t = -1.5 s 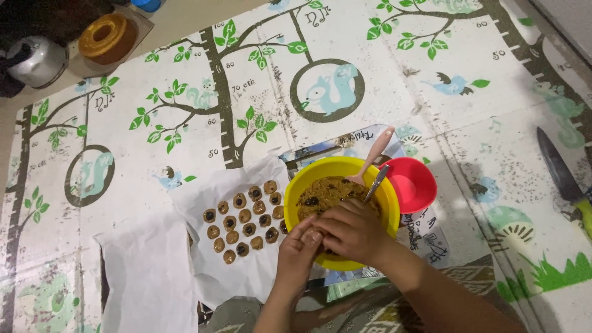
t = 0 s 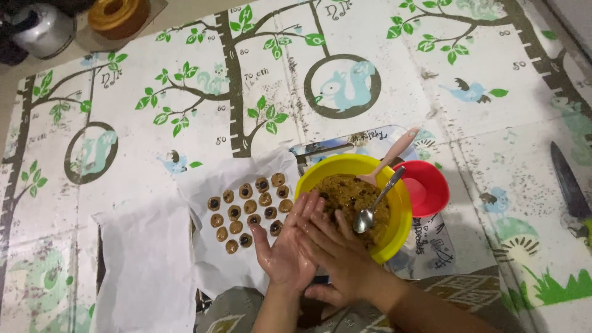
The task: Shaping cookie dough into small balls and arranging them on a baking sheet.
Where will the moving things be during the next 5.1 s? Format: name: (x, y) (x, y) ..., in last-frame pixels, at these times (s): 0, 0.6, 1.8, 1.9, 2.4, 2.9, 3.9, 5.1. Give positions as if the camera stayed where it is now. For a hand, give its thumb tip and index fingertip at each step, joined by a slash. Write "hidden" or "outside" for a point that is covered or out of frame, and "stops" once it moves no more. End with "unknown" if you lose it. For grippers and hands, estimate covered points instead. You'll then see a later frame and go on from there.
left hand: (250, 225)/(306, 196) (250, 227)/(306, 198) (268, 235)/(308, 197) (265, 235)/(307, 196) (254, 210)/(272, 202) (331, 263)/(308, 249) (320, 240)/(321, 221) (284, 211)/(327, 201)
right hand: (305, 293)/(299, 237) (306, 287)/(299, 232) (317, 248)/(313, 232) (317, 252)/(318, 244) (337, 216)/(340, 207) (336, 218)/(337, 207) (340, 206)/(332, 206) (313, 249)/(318, 231)

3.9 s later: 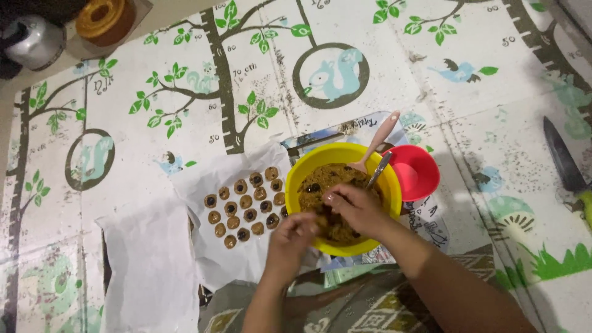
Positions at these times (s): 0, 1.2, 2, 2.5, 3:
small cookie dough ball: hidden (306, 241) (290, 239) (287, 242) hidden
left hand: (314, 234)/(314, 216) (275, 208)/(318, 196) (232, 220)/(285, 186) stops
right hand: (331, 199)/(324, 199) (305, 244)/(309, 226) (311, 285)/(311, 237) (296, 282)/(289, 231) (300, 297)/(283, 240)

